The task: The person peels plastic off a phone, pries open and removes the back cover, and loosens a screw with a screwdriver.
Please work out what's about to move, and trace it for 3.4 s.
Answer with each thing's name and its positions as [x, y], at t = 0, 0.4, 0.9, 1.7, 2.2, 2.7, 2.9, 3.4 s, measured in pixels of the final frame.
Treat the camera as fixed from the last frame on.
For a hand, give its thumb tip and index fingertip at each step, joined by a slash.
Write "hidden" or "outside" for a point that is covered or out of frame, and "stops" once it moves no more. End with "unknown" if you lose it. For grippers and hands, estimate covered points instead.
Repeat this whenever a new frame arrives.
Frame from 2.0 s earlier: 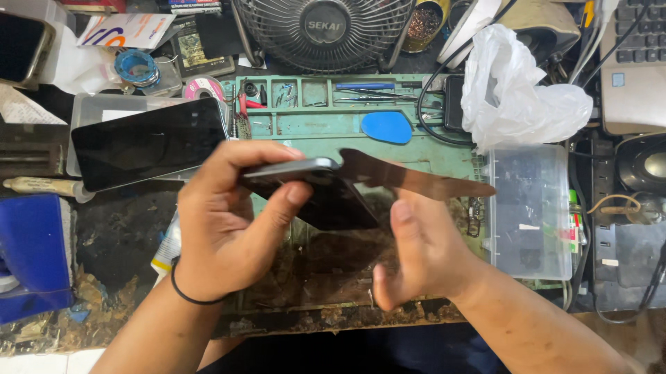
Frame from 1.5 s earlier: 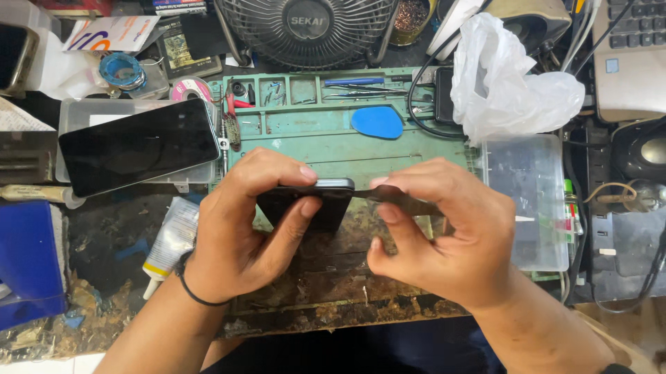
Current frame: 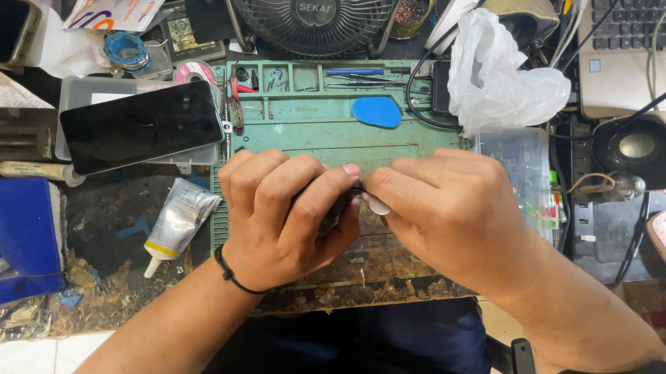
dark gray smartphone body: [338, 206] [327, 196] [329, 192] [303, 187] [283, 175] [281, 170] [280, 173] [304, 203]
thin flat metal pry tool: [377, 204] [355, 206] [347, 208] [336, 210] [338, 212] [340, 214] [379, 147] [389, 124]
left hand: [352, 199]/[349, 170] [332, 201]/[349, 172] [342, 215]/[342, 201] [326, 177]/[282, 183] [297, 152]/[249, 144] [269, 129]/[217, 124] [272, 137]/[218, 129] [306, 180]/[254, 155]
right hand: [402, 183]/[390, 200] [383, 197]/[354, 192] [362, 208]/[367, 218] [340, 227]/[341, 219] [337, 227]/[353, 233] [352, 215]/[369, 237] [382, 179]/[372, 138] [327, 297]/[308, 170]

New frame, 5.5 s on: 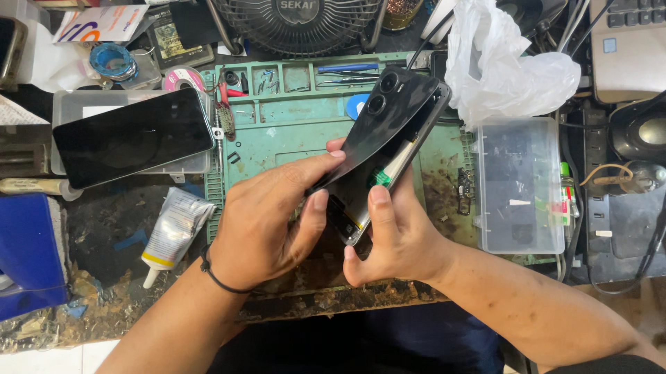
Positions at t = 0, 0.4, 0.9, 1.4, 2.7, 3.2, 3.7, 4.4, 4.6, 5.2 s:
dark gray smartphone body: [393, 164] [378, 167] [375, 151] [391, 145] [350, 172] [349, 174] [349, 173] [389, 147] [392, 146] [355, 169]
black phone back cover: [375, 130] [348, 127] [265, 112] [247, 108] [275, 140] [275, 140] [275, 140] [275, 140] [284, 143] [301, 163]
left hand: [320, 195]/[336, 159] [293, 176]/[298, 158] [211, 155]/[222, 135] [205, 127]/[181, 102] [313, 166]/[306, 163] [306, 161]/[304, 162] [306, 160]/[307, 165] [300, 153]/[293, 134] [308, 167]/[287, 127] [316, 188]/[309, 135]
right hand: [322, 197]/[324, 180] [374, 237]/[355, 249] [381, 200]/[336, 154] [423, 171]/[355, 135] [393, 246]/[387, 185] [391, 184]/[316, 169] [402, 172]/[314, 166] [433, 149]/[356, 126] [434, 149]/[364, 119] [356, 269]/[345, 165]

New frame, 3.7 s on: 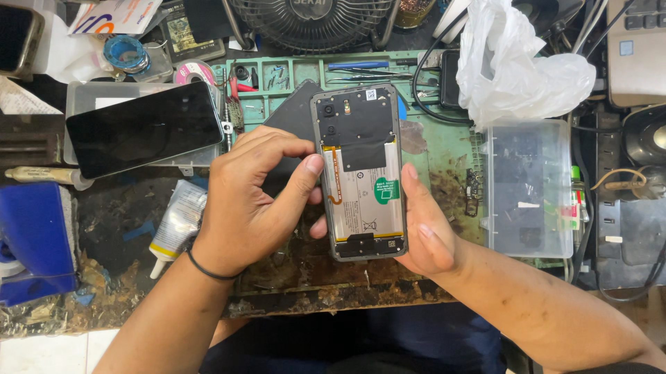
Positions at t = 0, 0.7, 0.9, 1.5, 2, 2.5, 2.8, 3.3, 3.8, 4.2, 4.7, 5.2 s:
dark gray smartphone body: [359, 171] [400, 146] [403, 146] [366, 167] [337, 194] [355, 206] [321, 236] [385, 163] [325, 227] [318, 233] [321, 224] [328, 209]
black phone back cover: [287, 132] [287, 132] [294, 139] [311, 160] [321, 180] [331, 200] stops
left hand: [316, 157]/[317, 161] [310, 150]/[304, 131] [317, 164]/[297, 123] [325, 185]/[319, 132] [333, 223]/[355, 170] [220, 115]/[229, 107] [54, 110]/[79, 96] [38, 229]/[55, 225] [187, 245]/[146, 220] [185, 244]/[146, 226] [173, 254]/[132, 247] [125, 193]/[98, 121]
right hand: [412, 172]/[324, 163] [444, 149]/[367, 124] [446, 149]/[376, 117] [364, 267]/[356, 163] [336, 256]/[353, 160] [401, 212]/[325, 191] [346, 245]/[303, 199] [410, 163]/[359, 135] [334, 226]/[313, 213] [328, 248]/[309, 215] [330, 223]/[312, 207] [338, 222]/[321, 192]

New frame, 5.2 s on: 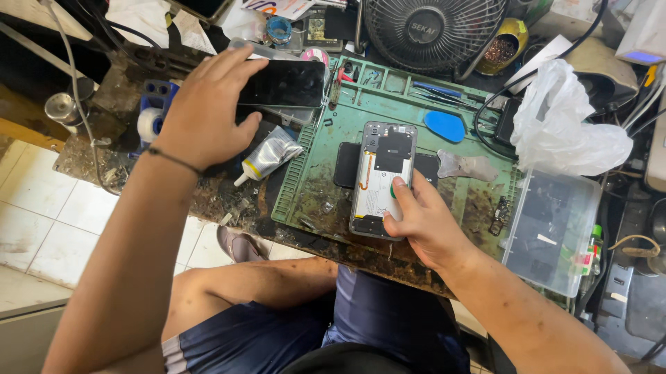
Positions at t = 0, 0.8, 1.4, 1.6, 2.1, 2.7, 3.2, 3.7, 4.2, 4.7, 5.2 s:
dark gray smartphone body: [383, 180] [414, 165] [402, 168] [399, 168] [403, 168] [403, 168] [401, 168] [401, 169] [401, 168] [406, 168] [399, 171]
black-screen smartphone with teal edge: [273, 83] [239, 116] [234, 162] [235, 157] [243, 135] stops
left hand: [256, 114]/[264, 62] [250, 143]/[210, 118] [249, 184]/[212, 175] [246, 164]/[217, 137] [288, 129]/[291, 95] [276, 48]/[279, 54] [263, 116]/[248, 87] [287, 126]/[259, 100] [289, 79]/[288, 70] [287, 105]/[294, 96] [306, 144]/[303, 130]
right hand: [388, 190]/[381, 167] [418, 170]/[412, 151] [406, 173]/[400, 157] [404, 175]/[398, 159] [401, 179]/[399, 160] [400, 180]/[399, 161] [399, 179]/[398, 160] [400, 178]/[398, 163] [401, 174]/[396, 161] [410, 170]/[403, 161] [441, 184]/[378, 157]

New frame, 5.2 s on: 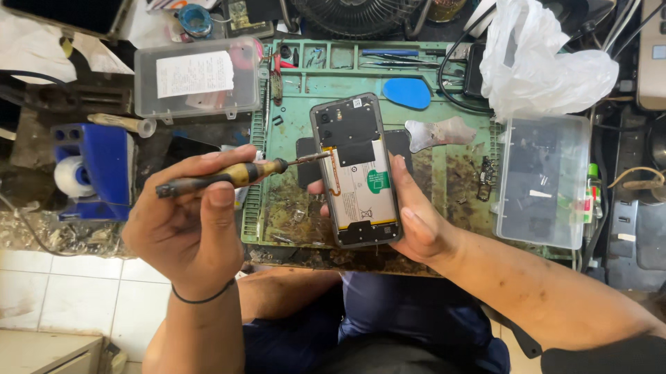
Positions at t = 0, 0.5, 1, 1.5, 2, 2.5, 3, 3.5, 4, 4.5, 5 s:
dark gray smartphone body: [356, 171] [337, 177] [335, 175] [317, 172] [321, 174] [321, 176] [320, 176] [327, 174] [317, 175] stops
yellow and black screwdriver: [239, 175] [249, 165] [254, 169] [251, 183] [262, 185] [264, 184] [265, 181] [272, 178] [260, 185] [246, 190] [251, 190]
left hand: [219, 184]/[219, 162] [237, 172]/[239, 159] [245, 179]/[240, 161] [276, 203]/[190, 200] [270, 213]/[231, 200] [268, 211]/[245, 200] [268, 203]/[250, 198] [268, 209]/[260, 198] [253, 214]/[238, 209] [223, 232]/[199, 205] [235, 225]/[217, 205]
right hand: [404, 180]/[333, 157] [375, 162]/[314, 176] [369, 161]/[313, 174] [343, 217]/[318, 172] [339, 212]/[318, 176] [330, 208]/[314, 182] [331, 196]/[313, 184] [339, 221]/[324, 166] [327, 198]/[310, 184] [322, 214]/[310, 177] [324, 206]/[309, 179]

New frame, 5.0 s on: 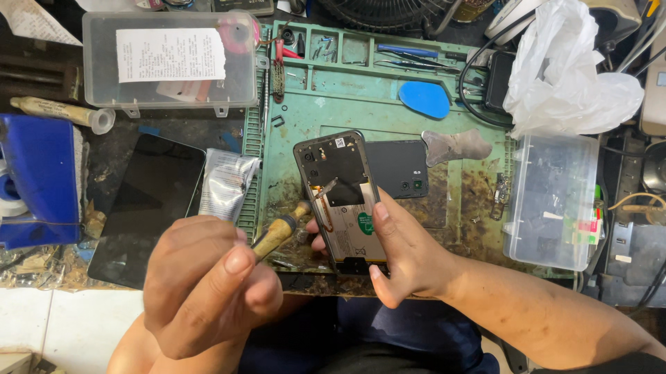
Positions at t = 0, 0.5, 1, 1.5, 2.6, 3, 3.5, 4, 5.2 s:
dark gray smartphone body: [342, 202] [343, 202] [343, 202] [344, 201] [367, 194] [365, 195] [363, 192] [358, 195] [353, 195]
yellow and black screwdriver: [279, 231] [279, 227] [276, 227] [278, 223] [223, 182] [232, 181] [245, 193] [277, 214] [287, 211]
left hand: [257, 276]/[238, 255] [250, 267]/[227, 252] [260, 261]/[224, 242] [246, 263]/[219, 250] [248, 184]/[121, 148] [255, 182]/[131, 142] [271, 191]/[161, 177] [273, 233]/[232, 239] [275, 247]/[266, 235]
right hand: [362, 244]/[327, 200] [362, 243]/[329, 201] [360, 242]/[328, 200] [361, 245]/[330, 197] [412, 185]/[331, 190] [409, 185]/[329, 193] [406, 186]/[330, 192] [400, 205]/[340, 182] [388, 208]/[334, 190]

